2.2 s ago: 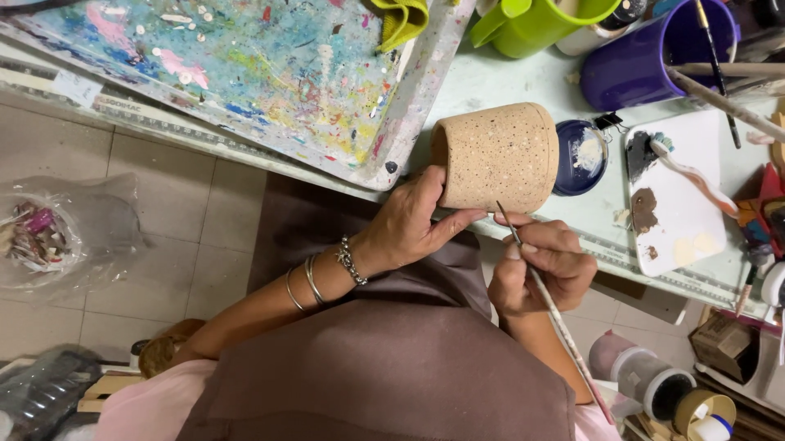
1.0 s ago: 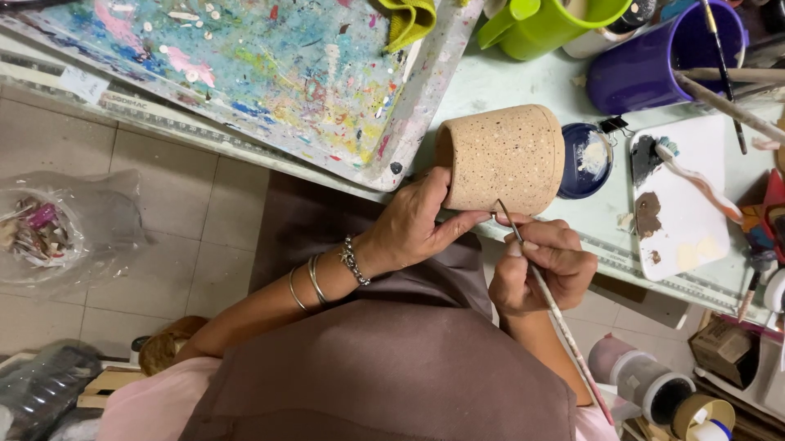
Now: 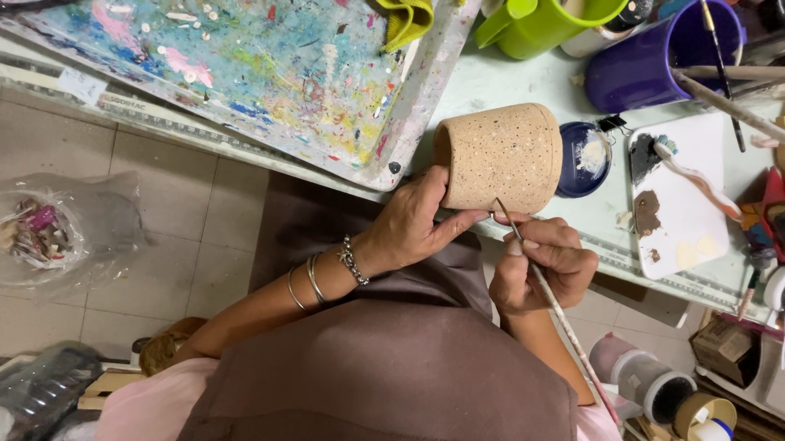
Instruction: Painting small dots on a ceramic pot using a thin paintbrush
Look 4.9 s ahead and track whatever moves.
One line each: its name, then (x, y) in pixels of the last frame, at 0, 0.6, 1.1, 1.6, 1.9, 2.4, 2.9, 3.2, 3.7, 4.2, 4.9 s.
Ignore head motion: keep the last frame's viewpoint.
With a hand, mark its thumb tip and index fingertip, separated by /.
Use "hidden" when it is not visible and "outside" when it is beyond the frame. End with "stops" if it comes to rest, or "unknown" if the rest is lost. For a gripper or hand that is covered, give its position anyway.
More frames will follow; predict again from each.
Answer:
speckled beige ceramic pot: (499, 158) (499, 157) (489, 153) (464, 156) (487, 164) (503, 167) (500, 167) (474, 166) (458, 158) stops
thin white and pink paintbrush: (556, 310) (558, 312) (617, 326) (688, 322) (706, 257) (749, 94) outside (742, 193) (770, 320) (715, 291) (720, 294)
left hand: (476, 212)/(455, 189) (478, 215)/(454, 194) (476, 211)/(445, 181) (458, 220)/(422, 199) (480, 221)/(471, 186) (487, 223)/(471, 184) (482, 225)/(467, 183) (465, 224)/(443, 187) (452, 217)/(439, 197) (447, 218)/(435, 187) (452, 218)/(438, 185)
right hand: (513, 237)/(531, 255) (514, 239)/(534, 256) (583, 268)/(595, 276) (684, 277)/(689, 279) outside (676, 24)/(667, 35) outside (717, 136)/(723, 138) (761, 286)/(764, 289) (710, 260)/(705, 266) (709, 262)/(704, 269)

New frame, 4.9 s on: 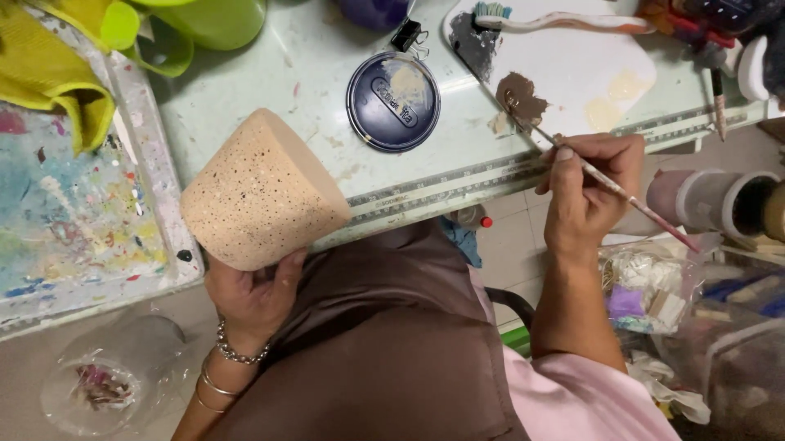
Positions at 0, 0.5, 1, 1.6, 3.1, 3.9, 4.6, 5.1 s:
thin white and pink paintbrush: (604, 179) (606, 174) (602, 172) (608, 172) (539, 282) (418, 315) (408, 316) (401, 311)
left hand: (295, 251)/(261, 228) (297, 249)/(265, 228) (294, 249)/(256, 235) (300, 249)/(259, 225) (288, 248)/(242, 227) (290, 251)/(244, 232) (294, 259)/(238, 221) (289, 259)/(240, 225)
right hand: (571, 149)/(578, 153) (574, 143)/(579, 149) (569, 138)/(572, 143) (578, 140)/(584, 149) (492, 232)/(513, 210) (355, 261)/(387, 255) (329, 243)/(378, 248) (327, 243)/(375, 247)

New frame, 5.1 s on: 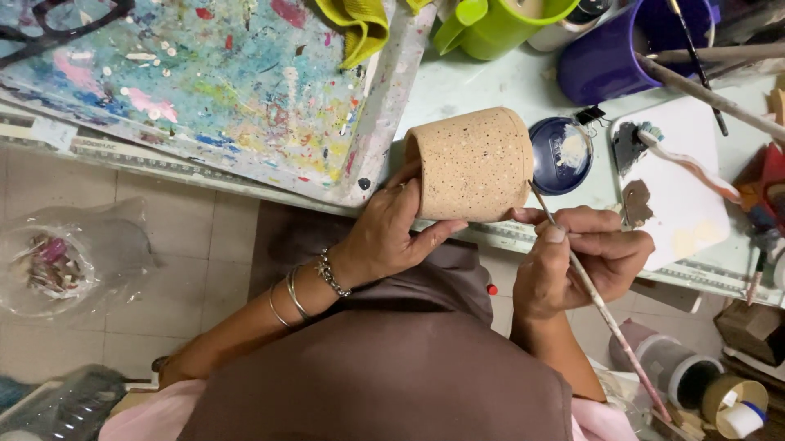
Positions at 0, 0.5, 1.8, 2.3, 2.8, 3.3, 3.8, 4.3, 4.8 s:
thin white and pink paintbrush: (597, 300) (600, 301) (573, 309) (573, 309) (565, 315) (552, 310) (551, 309) (544, 312) (523, 315)
left hand: (459, 228)/(436, 182) (459, 226)/(437, 178) (462, 216)/(428, 194) (465, 217)/(430, 195) (464, 218)/(429, 195) (460, 218)/(424, 201) (458, 217)/(422, 201) (457, 219)/(425, 201) (451, 223)/(417, 201)
right hand: (558, 226)/(584, 246) (558, 225)/(582, 244) (533, 238)/(559, 259) (531, 237)/(556, 257) (521, 247)/(548, 265) (507, 243)/(535, 260) (501, 239)/(530, 257) (495, 245)/(523, 263) (467, 252)/(498, 263)

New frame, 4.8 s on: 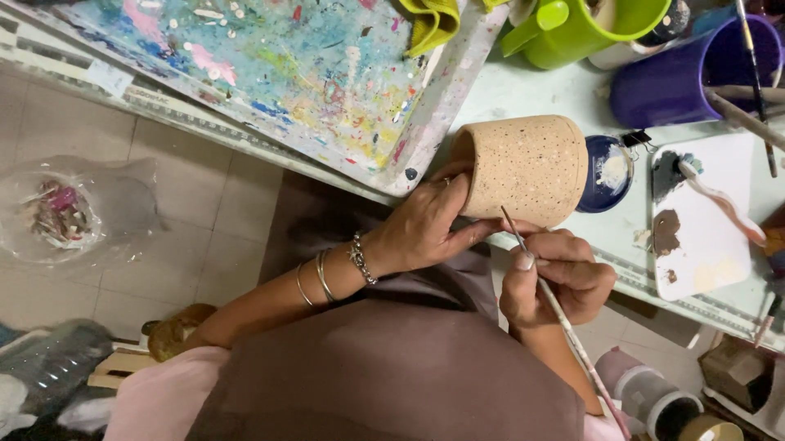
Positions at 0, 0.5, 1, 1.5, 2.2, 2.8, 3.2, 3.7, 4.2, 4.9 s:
thin white and pink paintbrush: (565, 325) (558, 318) (555, 321) (552, 317) (551, 322) (550, 321) (560, 324) (555, 319) (571, 324) (571, 326)
right hand: (516, 255)/(544, 270) (510, 248)/(537, 263) (502, 251)/(534, 265) (503, 246)/(533, 264) (498, 250)/(529, 266) (494, 245)/(524, 263) (510, 254)/(539, 272) (505, 251)/(535, 268) (528, 257)/(553, 275) (525, 255)/(552, 273)

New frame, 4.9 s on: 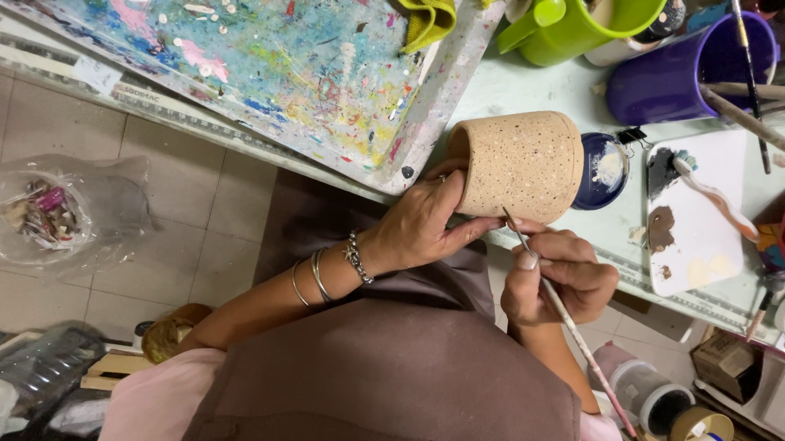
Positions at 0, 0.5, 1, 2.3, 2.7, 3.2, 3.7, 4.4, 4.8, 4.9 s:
thin white and pink paintbrush: (569, 323) (580, 326) (588, 327) (582, 310) (582, 311) (583, 311) (584, 311) (606, 320) stops
right hand: (523, 252)/(549, 271) (543, 263)/(568, 278) (555, 262)/(576, 280) (547, 235)/(568, 259) (549, 236)/(571, 259) (548, 236)/(570, 260) (552, 238)/(571, 260) (579, 250)/(595, 271) (585, 244)/(598, 269) (583, 242)/(597, 268)

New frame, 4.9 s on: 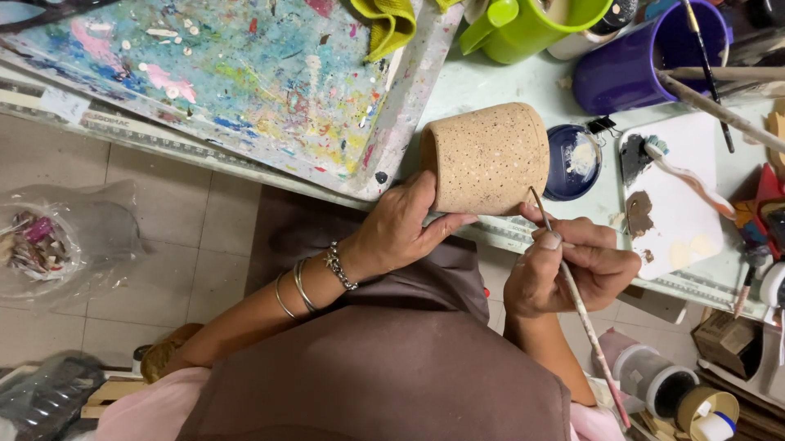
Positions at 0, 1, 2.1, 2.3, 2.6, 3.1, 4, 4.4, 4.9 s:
right hand: (555, 235)/(572, 259) (565, 238)/(586, 266) (568, 234)/(594, 259) (561, 229)/(588, 253) (557, 222)/(574, 243) (557, 222)/(571, 244) (562, 240)/(581, 262) (561, 235)/(575, 259) (541, 240)/(563, 261)

